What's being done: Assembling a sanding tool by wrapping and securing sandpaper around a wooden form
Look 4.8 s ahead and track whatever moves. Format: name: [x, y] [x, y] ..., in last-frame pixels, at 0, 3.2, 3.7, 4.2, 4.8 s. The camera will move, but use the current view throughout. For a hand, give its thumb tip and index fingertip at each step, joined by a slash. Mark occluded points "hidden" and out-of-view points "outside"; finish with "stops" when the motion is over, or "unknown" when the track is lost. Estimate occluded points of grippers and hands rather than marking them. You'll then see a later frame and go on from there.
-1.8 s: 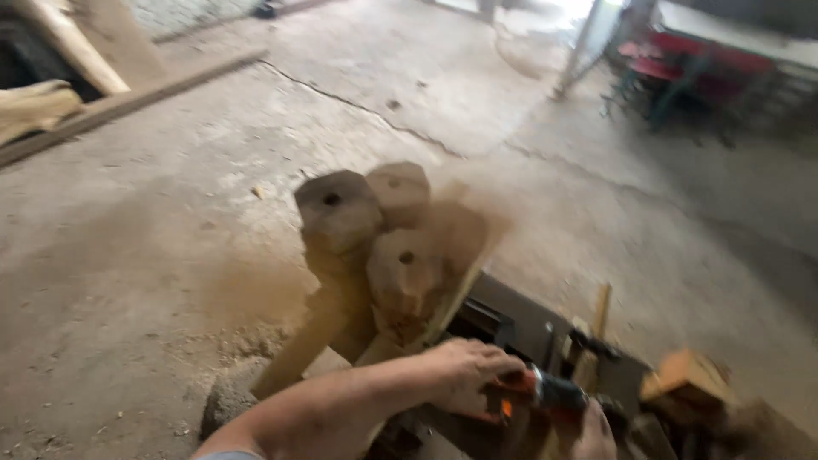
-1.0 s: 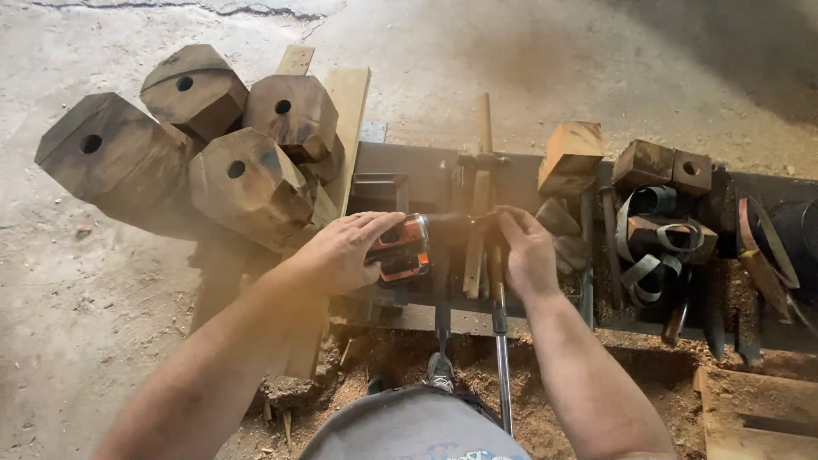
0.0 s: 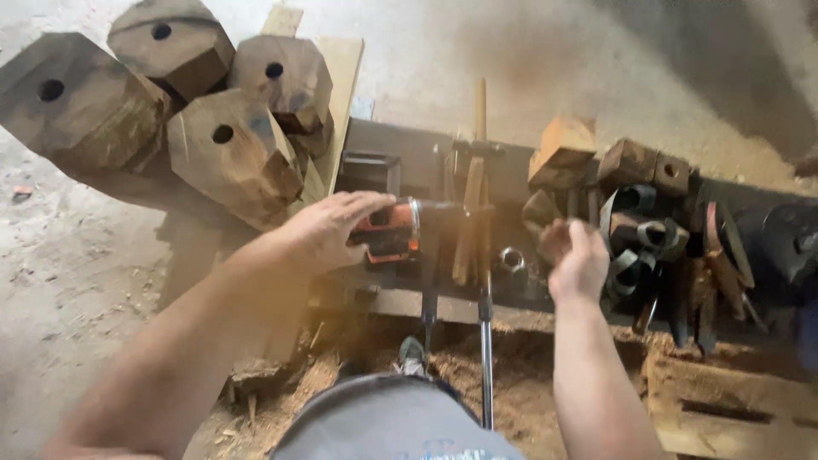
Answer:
black-framed eyeglasses: hidden hidden hidden [316, 380] outside

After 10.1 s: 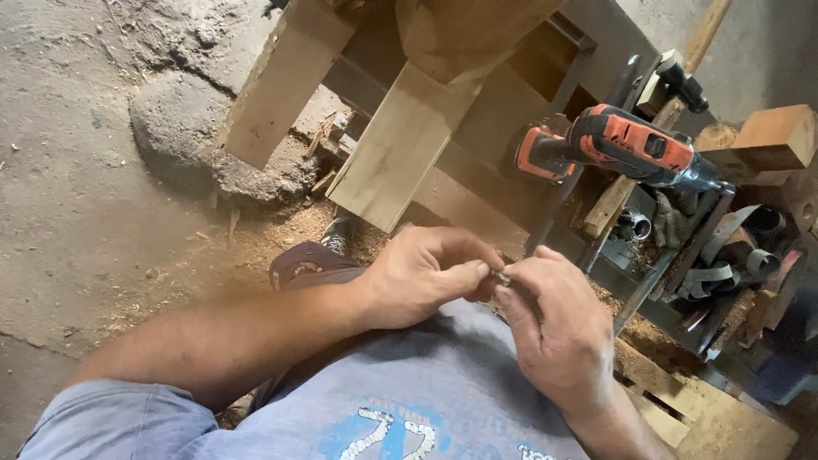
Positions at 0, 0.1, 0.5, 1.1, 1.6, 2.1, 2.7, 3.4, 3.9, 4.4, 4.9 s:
small metal sanding mandrel bit: [501, 276] [504, 278] [501, 288] [491, 298] [481, 301] [480, 293] [481, 292] [481, 291] [484, 299] [481, 307] [474, 302]
left hand: [487, 268]/[501, 271] [485, 274]/[503, 272] [481, 288]/[494, 285] [471, 299]/[484, 292] [466, 296]/[473, 297] [469, 296]/[482, 284] [474, 302]/[487, 295] [478, 295]/[483, 291] [476, 299]/[474, 300] [475, 309]/[468, 299] [474, 316]/[468, 297]
right hand: [502, 288]/[504, 275] [512, 291]/[511, 274] [512, 299]/[508, 285] [498, 309]/[495, 299] [484, 315]/[485, 312] [487, 306]/[481, 304] [470, 316]/[485, 334] [478, 307]/[487, 293] [493, 303]/[489, 290] [489, 308]/[481, 300] [483, 310]/[473, 302]

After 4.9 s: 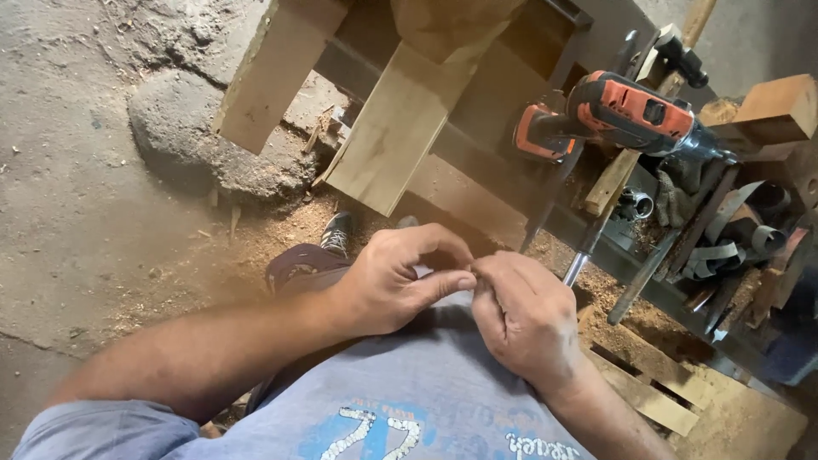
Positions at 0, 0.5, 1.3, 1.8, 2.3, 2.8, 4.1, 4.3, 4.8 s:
small metal sanding mandrel bit: [473, 270] [469, 272] [468, 278] [462, 280] [465, 284] [471, 275] [472, 280] [475, 280] [481, 279]
left hand: [473, 283]/[467, 264] [463, 267]/[459, 282] [462, 289]/[462, 279] [458, 291]/[451, 289] [462, 299]/[460, 286] [463, 273]/[462, 283] [460, 283]/[463, 276] [467, 288]/[474, 273] [476, 284]/[477, 277]
right hand: [483, 278]/[472, 271] [479, 275]/[468, 271] [482, 283]/[473, 277] [475, 282]/[468, 275] [480, 283]/[468, 283] [489, 279]/[472, 275] [486, 282]/[468, 282] [480, 287]/[465, 292] [495, 290]/[482, 292]

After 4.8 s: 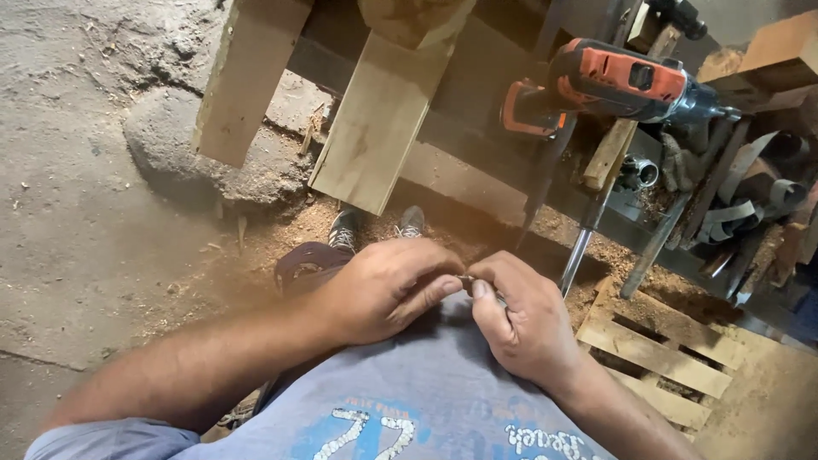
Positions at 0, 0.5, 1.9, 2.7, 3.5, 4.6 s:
small metal sanding mandrel bit: [465, 279] [463, 270] [459, 271] hidden hidden [453, 263]
left hand: [456, 286]/[459, 277] [453, 264]/[445, 288] [454, 259]/[438, 304] [448, 270]/[441, 298] [453, 267]/[450, 292] [449, 254]/[448, 294]
right hand: [481, 288]/[469, 289] [477, 279]/[463, 281] [469, 276]/[462, 274] [463, 275]/[460, 277] [469, 269]/[456, 267] [464, 266]/[452, 259]

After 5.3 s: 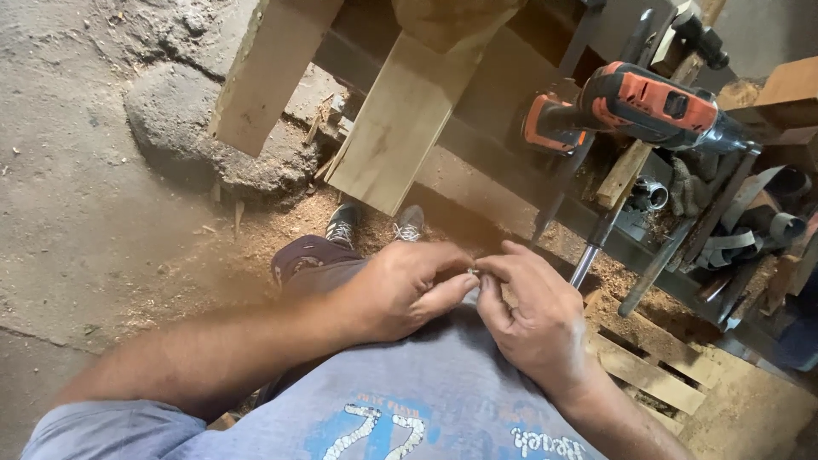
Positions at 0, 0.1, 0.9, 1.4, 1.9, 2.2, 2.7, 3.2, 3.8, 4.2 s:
left hand: [471, 284]/[470, 282] [473, 285]/[474, 272] [470, 281]/[478, 262] [474, 275]/[472, 269] [474, 279]/[460, 279] [475, 279]/[463, 293] [476, 271]/[468, 311] [477, 279]/[473, 284] [460, 279]/[470, 274] [457, 273]/[463, 269]
right hand: [490, 278]/[483, 263] [487, 280]/[480, 264] [491, 273]/[478, 268] [493, 276]/[482, 265] [493, 278]/[483, 269] [490, 277]/[483, 275] [491, 283]/[486, 265] [491, 277]/[481, 260] [485, 280]/[479, 267] [473, 286]/[481, 268]

